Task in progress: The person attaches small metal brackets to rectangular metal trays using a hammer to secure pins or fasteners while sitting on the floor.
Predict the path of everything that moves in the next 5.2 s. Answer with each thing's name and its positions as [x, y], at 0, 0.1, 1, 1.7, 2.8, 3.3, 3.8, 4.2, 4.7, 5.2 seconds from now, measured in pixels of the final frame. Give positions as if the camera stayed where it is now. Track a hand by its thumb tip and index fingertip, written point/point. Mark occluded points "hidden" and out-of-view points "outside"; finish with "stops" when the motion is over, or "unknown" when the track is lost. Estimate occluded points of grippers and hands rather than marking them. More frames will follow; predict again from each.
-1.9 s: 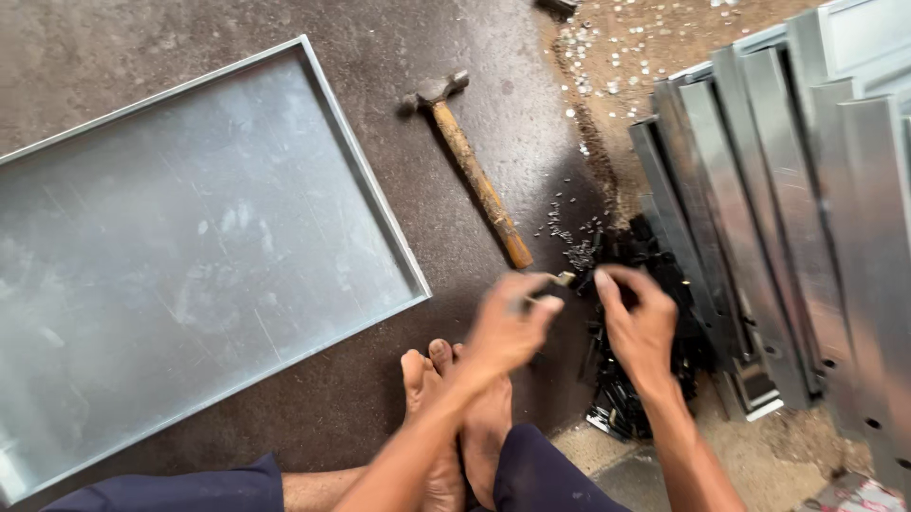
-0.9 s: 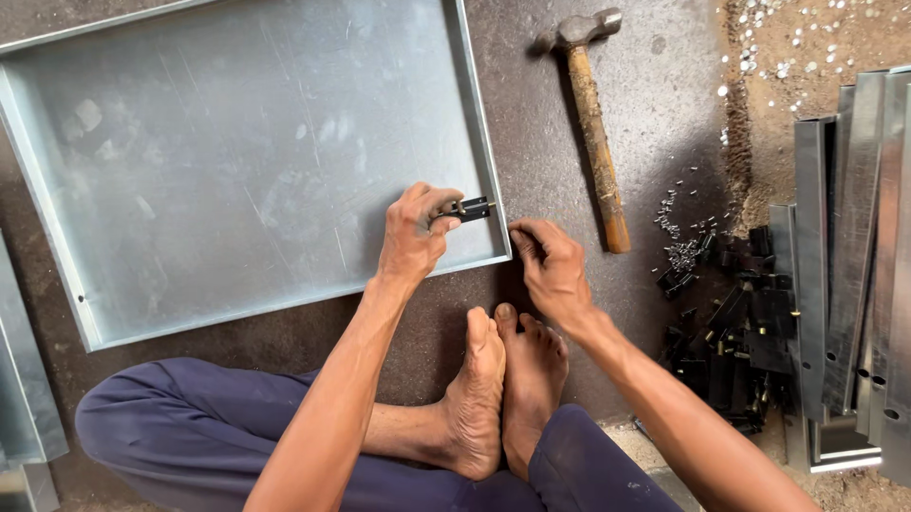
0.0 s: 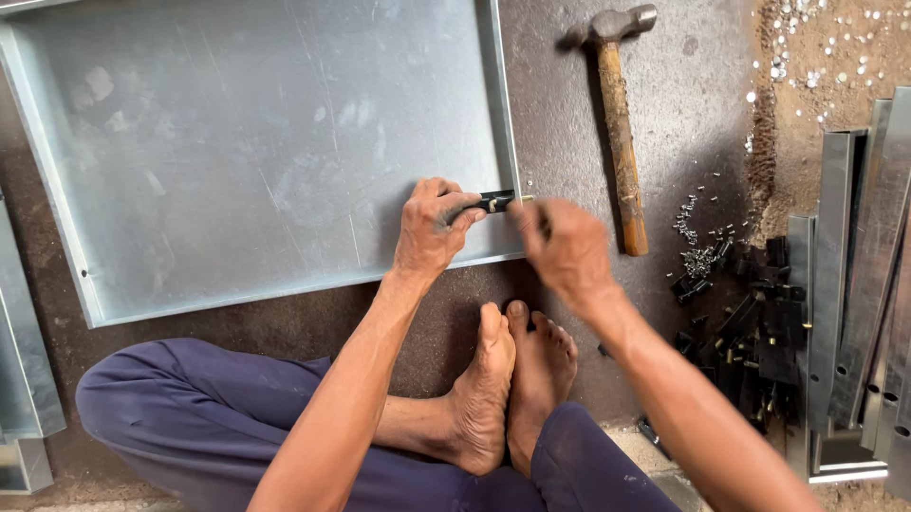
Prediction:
wooden-handled hammer: [619, 128] [619, 128] [615, 113] [564, 222] [580, 111] [617, 113] [612, 92] [630, 99] [634, 228] [599, 215]
black latch bracket with brass pin: [491, 202] [494, 204] [516, 191] [510, 188] [512, 188] [525, 169] stops
left hand: [485, 214]/[481, 199] [488, 217]/[481, 201] [505, 204]/[501, 192] [495, 197]/[493, 197] [499, 201]/[493, 191] outside unknown
right hand: [517, 214]/[536, 225] [511, 218]/[531, 218] [619, 169]/[643, 165] [574, 282]/[582, 290] [544, 200]/[559, 207] [624, 170]/[645, 158] [618, 152]/[641, 144] [639, 160]/[651, 156] [640, 287]/[624, 302] [630, 276]/[636, 303]

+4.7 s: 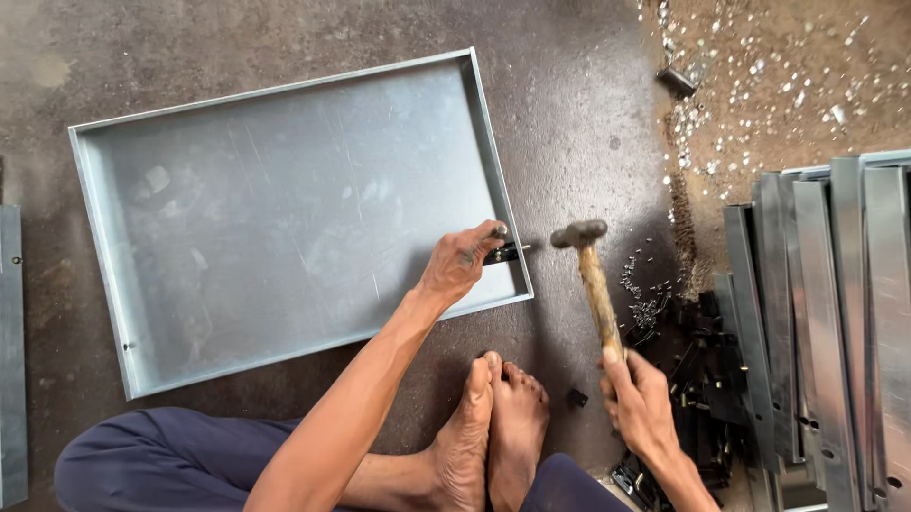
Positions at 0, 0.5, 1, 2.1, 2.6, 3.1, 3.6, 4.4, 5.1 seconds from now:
wooden-handled hammer: [599, 299] [568, 290] [603, 284] [609, 319] [608, 301] [604, 291] [600, 358] [612, 377] [612, 377]
thin steel punch: [498, 233] [506, 236] [517, 213] [597, 117] stops
short dark metal cylinder: [676, 82] [676, 82] [676, 82] [594, 131] [511, 239] [511, 238] [500, 261] [591, 364] [591, 364]
left hand: [497, 242]/[500, 225] [490, 248]/[506, 234] [517, 229]/[517, 217] [592, 157]/[590, 137] [499, 247]/[514, 228] [498, 243]/[515, 226] [501, 265]/[512, 246] [446, 302]/[422, 290] [454, 295]/[436, 285]
right hand: [609, 350]/[597, 364] [598, 341]/[606, 365] [615, 338]/[619, 364] [614, 359]/[610, 384] [620, 356]/[612, 383] [605, 353]/[598, 360] [605, 404]/[616, 424] [648, 295]/[654, 291] [568, 318]/[571, 289]

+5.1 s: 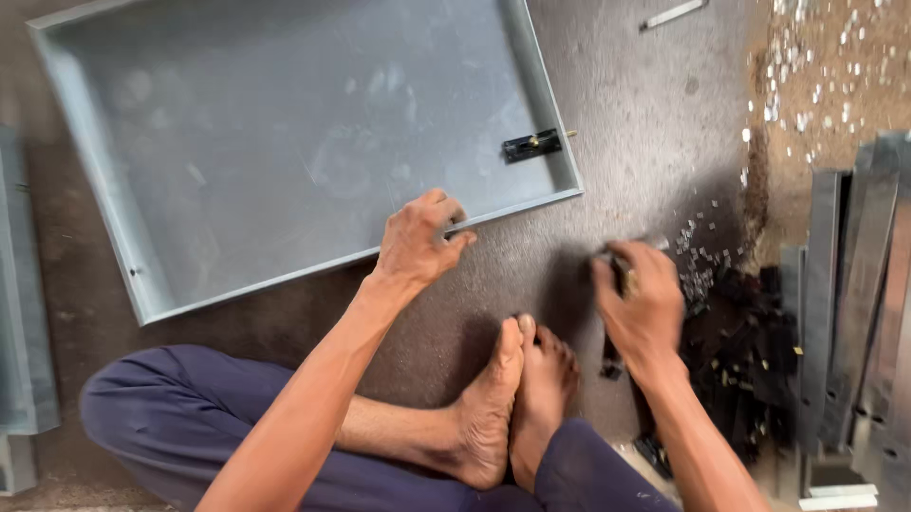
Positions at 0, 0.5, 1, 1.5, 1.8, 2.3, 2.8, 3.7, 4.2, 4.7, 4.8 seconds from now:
rectangular metal tray: [320, 121] [319, 140] [313, 150] [316, 147] [311, 149] [282, 125] [282, 125] [282, 125] [282, 125] outside outside
wooden-handled hammer: [638, 341] [649, 319] [598, 271] [597, 262] [563, 266] [566, 254] [575, 251] [587, 277] [627, 184] [621, 208] [621, 208]
left hand: [480, 236]/[462, 224] [477, 253]/[463, 243] [483, 255]/[471, 251] [479, 257]/[471, 250] [479, 261]/[469, 257] [511, 155]/[493, 144] [509, 168]/[492, 150] [515, 171]/[500, 142] [501, 194]/[475, 180] outside outside
right hand: [601, 273]/[609, 242] [656, 355]/[673, 356] [598, 322]/[590, 338] [599, 314]/[594, 345] [583, 316]/[585, 338] [582, 306]/[582, 337] [590, 304]/[585, 335] [603, 323]/[598, 353] [641, 243]/[667, 226] [470, 184]/[494, 150] [497, 149]/[503, 148]

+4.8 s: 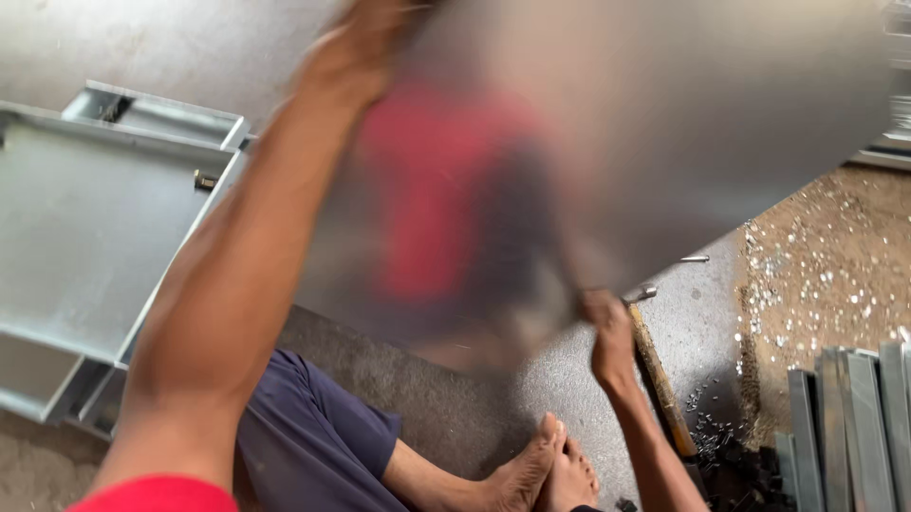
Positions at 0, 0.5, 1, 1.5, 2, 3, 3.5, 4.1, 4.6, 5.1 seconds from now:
rectangular metal tray: [584, 142] [459, 275] [464, 265] [458, 270] stops
black latch bracket with brass pin: hidden hidden hidden hidden [649, 470] [616, 331] [563, 260] [580, 254] [581, 249] [584, 259]
left hand: [402, 68]/[377, 41] [390, 343]/[403, 322] [505, 386]/[482, 377] [571, 423]/[562, 421] [648, 456]/[643, 467] [579, 322]/[598, 324] [547, 277]/[548, 257] [564, 269]/[563, 259] [567, 266]/[565, 256] [573, 273]/[568, 265]
right hand: [600, 295]/[595, 301] [516, 382]/[501, 360] [723, 496]/[734, 486] outside [679, 493]/[686, 482] [666, 387]/[676, 381] [711, 395]/[718, 402] [602, 261]/[603, 257] [582, 271]/[591, 276] [655, 402]/[679, 401]

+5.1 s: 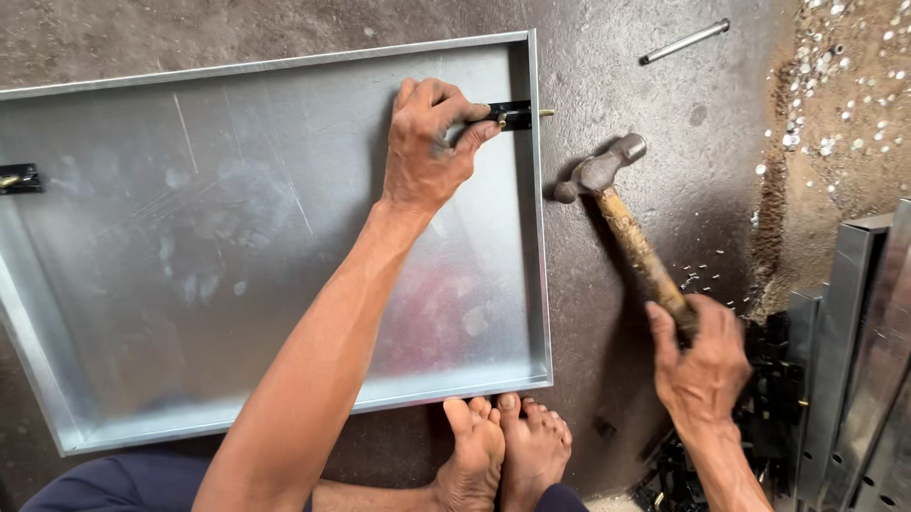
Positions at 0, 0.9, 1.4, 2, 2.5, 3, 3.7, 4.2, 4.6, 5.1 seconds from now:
wooden-handled hammer: [641, 253] [565, 170] [662, 255] [662, 273] [861, 247] [613, 165] [716, 254] [672, 261] [641, 259] [717, 96]
black latch bracket with brass pin: [505, 117] [485, 113] [507, 88] stops
thin steel punch: [685, 43] [685, 43] [685, 43] [499, 31] [527, 69] [543, 79] [600, 260] stops
short dark metal cylinder: [684, 379] [684, 379] [684, 379] [684, 379] [684, 379] hidden hidden [595, 247] [509, 6] [519, 28]
left hand: [496, 125]/[483, 114] [487, 118]/[474, 115] [624, 71]/[639, 59] [511, 50]/[516, 29] [526, 83]/[532, 63] [522, 83]/[537, 60] [655, 385]/[678, 379] [605, 268]/[618, 239] [512, 18]/outside [506, 31]/[518, 18]
right hand: [649, 308]/[685, 295] [585, 238]/[583, 265] [649, 320]/[625, 349] [657, 338]/[641, 368] [752, 288]/[710, 305] [646, 258]/[638, 302] [724, 328]/[703, 359] [690, 335]/[685, 365] [656, 322]/[643, 360] [667, 216]/[643, 249]

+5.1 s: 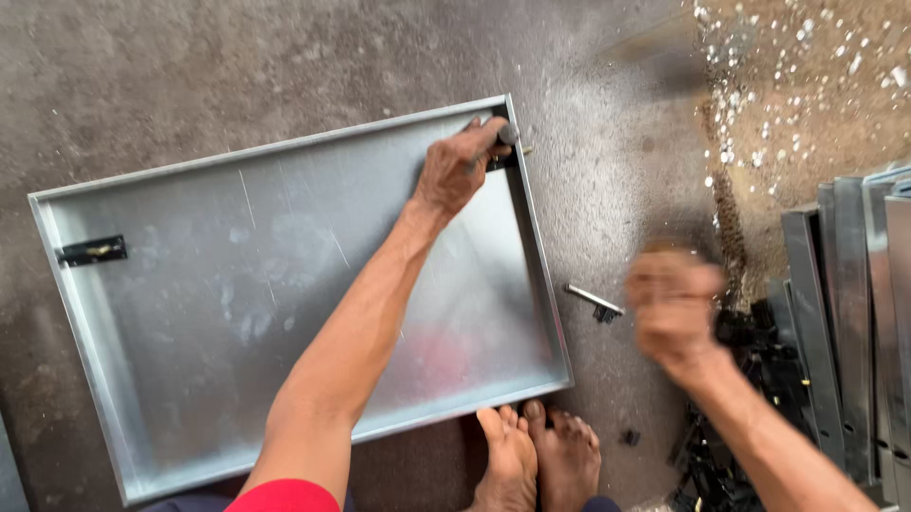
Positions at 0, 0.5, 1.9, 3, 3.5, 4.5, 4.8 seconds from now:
rectangular metal tray: [310, 296] [310, 296] [310, 296] [292, 254] [341, 336] [349, 323] [356, 330]
wooden-handled hammer: [669, 164] [587, 193] [681, 230] [681, 230] [681, 230] [591, 259] [586, 262]
black latch bracket with brass pin: [498, 159] [498, 159] [498, 184] [502, 192] stops
short dark metal cylinder: [505, 135] [518, 129] [666, 247] stops
left hand: [496, 140]/[503, 130] [499, 136]/[504, 125] [482, 196]/[467, 178] [278, 486]/[204, 497] [461, 470]/[429, 476] [492, 178]/[457, 133] [492, 185]/[454, 130]
right hand: [656, 259]/[646, 289] [641, 251]/[633, 282] [652, 357]/[662, 339] [479, 256]/[490, 232] [667, 267]/[708, 238] [612, 328]/[606, 343] [603, 330]/[601, 359]

